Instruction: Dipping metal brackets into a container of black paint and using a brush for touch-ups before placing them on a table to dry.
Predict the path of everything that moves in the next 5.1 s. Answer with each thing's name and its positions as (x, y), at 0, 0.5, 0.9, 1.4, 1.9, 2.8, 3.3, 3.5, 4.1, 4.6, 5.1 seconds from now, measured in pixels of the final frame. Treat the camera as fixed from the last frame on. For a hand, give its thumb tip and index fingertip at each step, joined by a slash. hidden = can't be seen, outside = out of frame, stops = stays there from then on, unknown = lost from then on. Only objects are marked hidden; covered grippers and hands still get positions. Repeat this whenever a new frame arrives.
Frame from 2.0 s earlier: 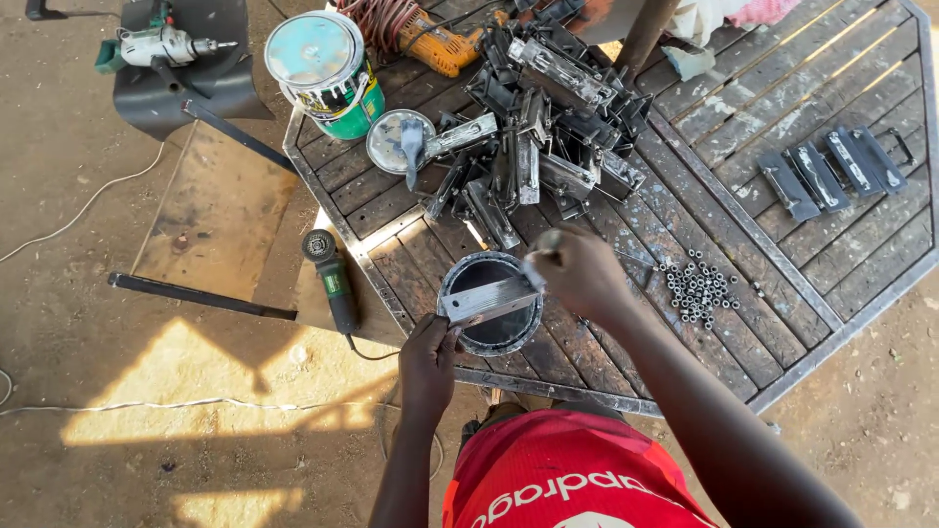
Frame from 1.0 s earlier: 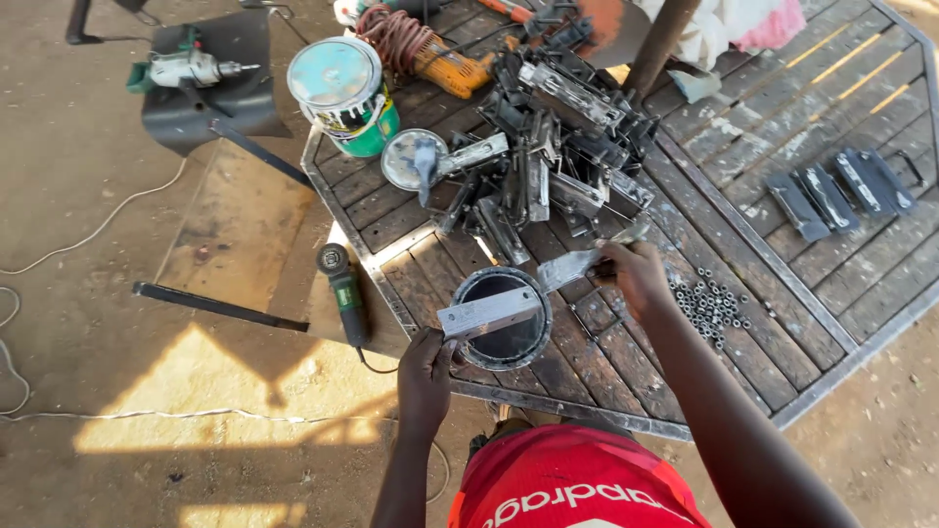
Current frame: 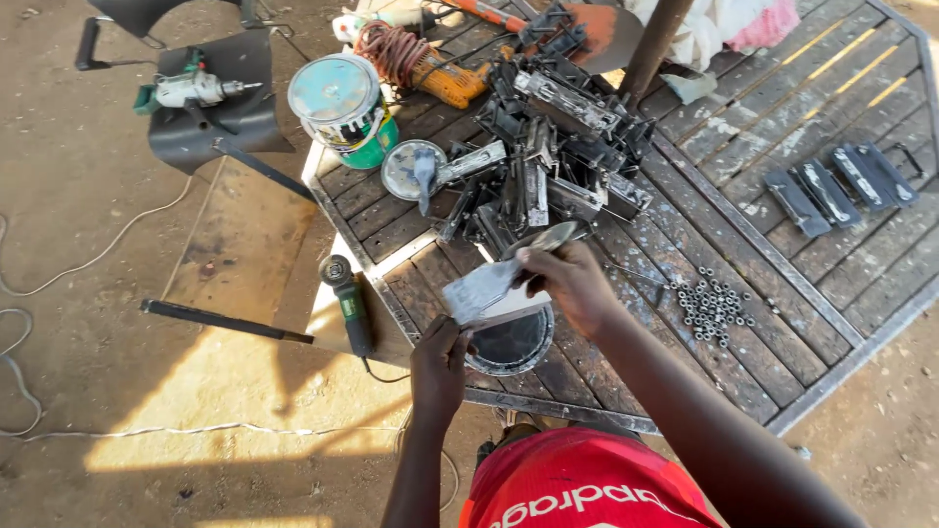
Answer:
grey metal angle bracket with two holes: (502, 307) (481, 306) (491, 301) (499, 316) (499, 317) (506, 309) (583, 304) (598, 326) (551, 367) (515, 398) (503, 320)
paint-covered flat brush: (503, 273) (595, 253) (546, 259) (536, 294) (627, 273) (615, 304) (620, 314) (636, 308) (640, 327) (615, 281) (534, 309)
left hand: (465, 327)/(469, 349) (445, 337)/(457, 346) (453, 330)/(465, 349) (464, 328)/(481, 328) (447, 335)/(457, 326) (473, 348)/(487, 349) (561, 342)/(578, 348) (590, 343)/(609, 351) (612, 340)/(604, 339) (489, 428)/(493, 437) (478, 359)/(480, 371)
right hand: (527, 255)/(522, 261) (612, 240)/(605, 245) (564, 246)/(556, 254) (552, 288)/(547, 291) (639, 264)/(633, 262) (614, 310)/(605, 293) (588, 334)/(591, 325) (616, 326)/(603, 310) (635, 337)/(634, 325) (624, 256)/(620, 266) (538, 305)/(550, 311)

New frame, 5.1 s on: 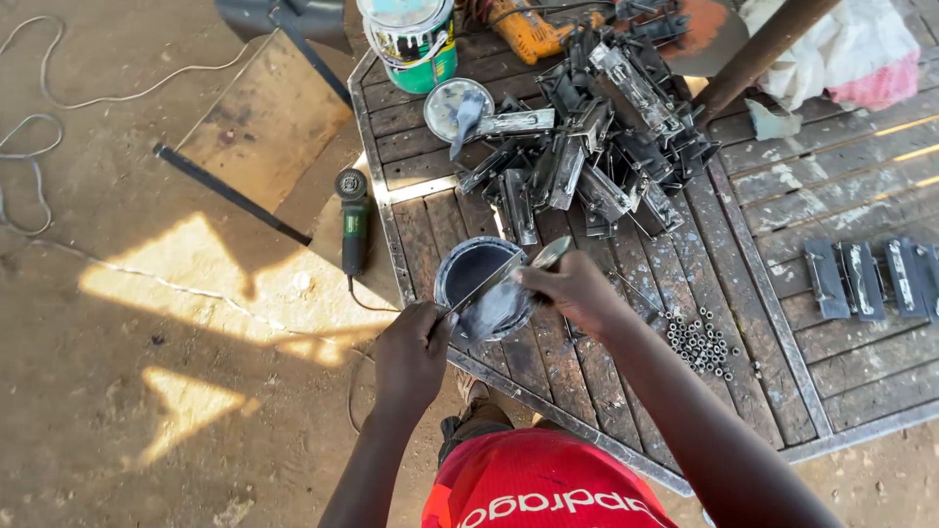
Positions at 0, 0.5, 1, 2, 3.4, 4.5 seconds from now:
grey metal angle bracket with two holes: (486, 286) (470, 273) (454, 277) (471, 259) (426, 292) (460, 307)
paint-covered flat brush: (519, 287) (490, 277) (525, 264) (571, 256) (523, 270) (517, 286)
left hand: (447, 314)/(446, 326) (431, 298)/(428, 306) (412, 283)/(408, 297) (416, 273)/(415, 282) (376, 298)/(385, 307) (415, 295)/(425, 304)
right hand: (525, 285)/(534, 295) (497, 282)/(504, 267) (537, 250)/(536, 257) (586, 250)/(588, 247) (531, 285)/(523, 269) (535, 298)/(531, 282)

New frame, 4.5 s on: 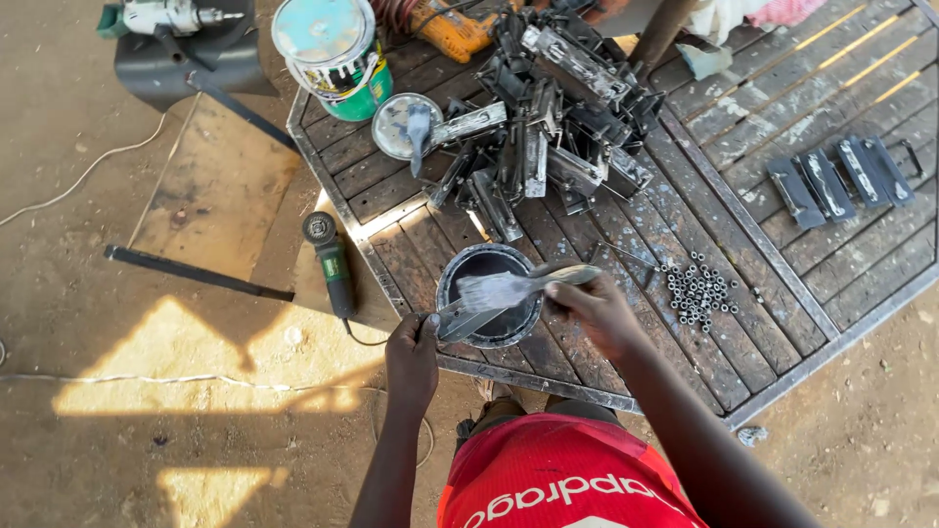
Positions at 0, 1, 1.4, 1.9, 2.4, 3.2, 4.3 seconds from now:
grey metal angle bracket with two holes: (472, 318) (486, 307) (485, 300) (472, 296) (486, 304) (486, 297) (494, 291)
paint-covered flat brush: (525, 283) (531, 270) (540, 258) (576, 246) (536, 267) (532, 259) (539, 284)
left hand: (425, 320)/(436, 326) (429, 306)/(440, 313) (422, 303)/(435, 310) (408, 300)/(422, 309) (424, 295)/(438, 306) (421, 296)/(435, 305) (441, 301)/(443, 312)
right hand: (547, 290)/(538, 275) (545, 273)/(546, 272) (558, 265)/(553, 257) (592, 253)/(589, 251) (553, 265)/(543, 259) (553, 261)/(550, 262) (561, 261)/(557, 264)

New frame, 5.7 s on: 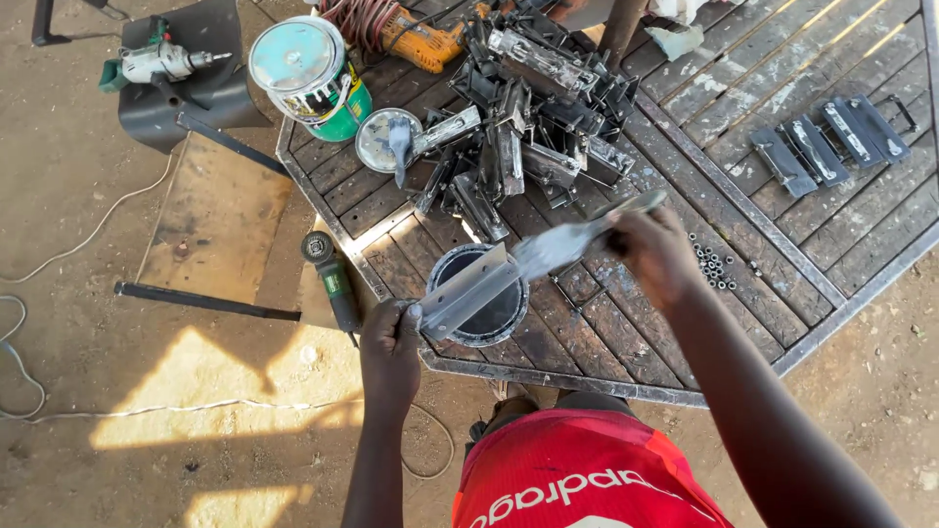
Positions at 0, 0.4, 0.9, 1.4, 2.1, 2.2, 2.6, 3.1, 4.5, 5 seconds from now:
grey metal angle bracket with two holes: (468, 292) (477, 294) (447, 296) (417, 312) (433, 291) (435, 285) (445, 277) (470, 285) (422, 304) (435, 314)
paint-covered flat brush: (581, 235) (522, 271) (579, 248) (539, 263) (516, 200) (527, 195) (532, 185) (504, 233) (498, 273) (493, 274)
left hand: (410, 307)/(416, 317) (426, 306)/(433, 318) (400, 335)/(406, 345) (425, 372)/(424, 381) (452, 363)/(447, 373) (448, 358)/(447, 370) (460, 347)/(457, 359) (470, 340)/(467, 351) (433, 359)/(434, 369) (444, 354)/(451, 357)
right hand: (613, 217)/(612, 218) (542, 254)/(536, 256) (593, 266)/(583, 245) (574, 251)/(563, 260) (548, 205)/(532, 193) (561, 201)/(546, 187) (563, 189)/(549, 184) (523, 209)/(515, 217) (525, 326)/(496, 284) (508, 325)/(496, 302)

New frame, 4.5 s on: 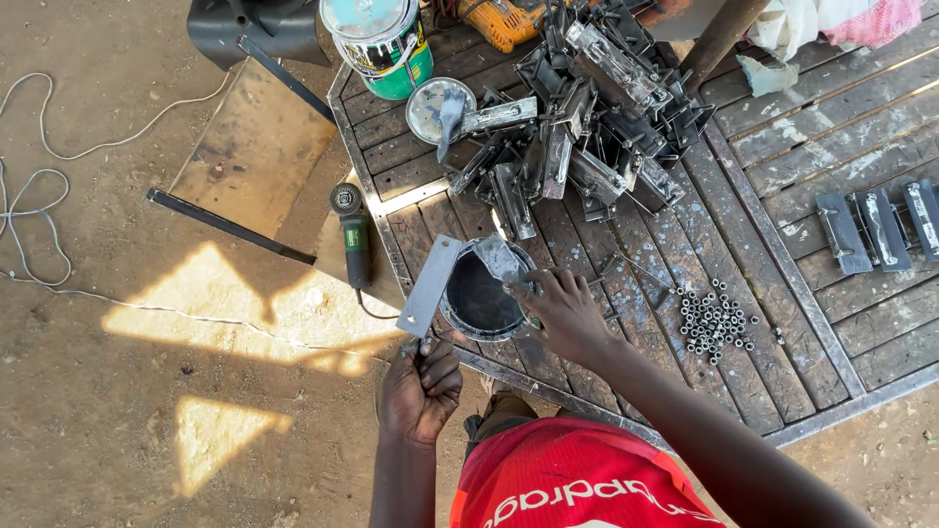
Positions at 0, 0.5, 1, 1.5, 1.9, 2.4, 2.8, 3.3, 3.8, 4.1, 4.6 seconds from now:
grey metal angle bracket with two holes: (430, 286) (441, 299) (455, 310) (476, 343) (493, 335) (511, 342) (549, 345) (619, 313) (656, 311) stops
narrow metal plate with two bolts: (598, 305) (598, 305) (598, 305) (598, 305) (598, 305) (598, 305) (620, 293) (806, 312) (856, 355) (825, 366) (813, 368)
left hand: (428, 343)/(426, 352) (440, 340)/(446, 344) (453, 335)/(469, 335) (470, 340)/(457, 337) (468, 323)/(468, 325) (447, 344)/(456, 339) (481, 340)/(492, 340) (563, 282)/(568, 286) (604, 276)/(609, 281) (603, 280)/(609, 280) (612, 279)/(615, 284)
right hand: (527, 331)/(509, 283) (509, 329)/(504, 302) (477, 336)/(486, 343) (484, 330)/(490, 322) (518, 288)/(518, 258) (577, 320)/(588, 307) (609, 308)/(609, 287) (730, 313)/(717, 298) (741, 338)/(723, 323) (722, 347)/(707, 333) (729, 346)/(714, 336)

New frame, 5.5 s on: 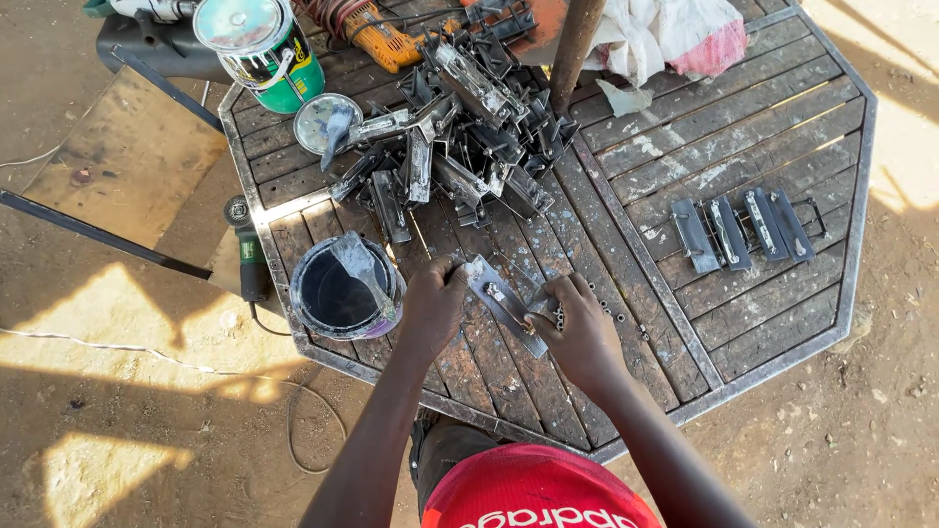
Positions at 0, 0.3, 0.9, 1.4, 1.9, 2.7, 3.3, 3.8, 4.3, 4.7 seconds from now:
grey metal angle bracket with two holes: (503, 305) (492, 311) (480, 286) (498, 265) (510, 292) (492, 333) (491, 330) (479, 327) (373, 344) (263, 312)
narrow metal plate with two bolts: (506, 304) (492, 305) (469, 270) (491, 257) (510, 286) (496, 327) (497, 327) (491, 327) (362, 339) (191, 300)
left hand: (458, 268)/(467, 275) (445, 282)/(447, 277) (438, 267)/(444, 275) (439, 258)/(447, 273) (459, 294)/(467, 305) (474, 333)/(518, 355) (468, 334)/(524, 347) (485, 321)/(493, 345) (387, 350)/(339, 373) (273, 317)/(233, 351)
right hand: (533, 320)/(545, 297) (534, 306)/(544, 286) (491, 310)/(494, 292) (502, 302)/(507, 293) (541, 305)/(532, 318) (517, 347)/(509, 361) (517, 355)/(511, 366) (483, 373)/(482, 387) (479, 318)/(482, 312) (399, 299)/(369, 286)

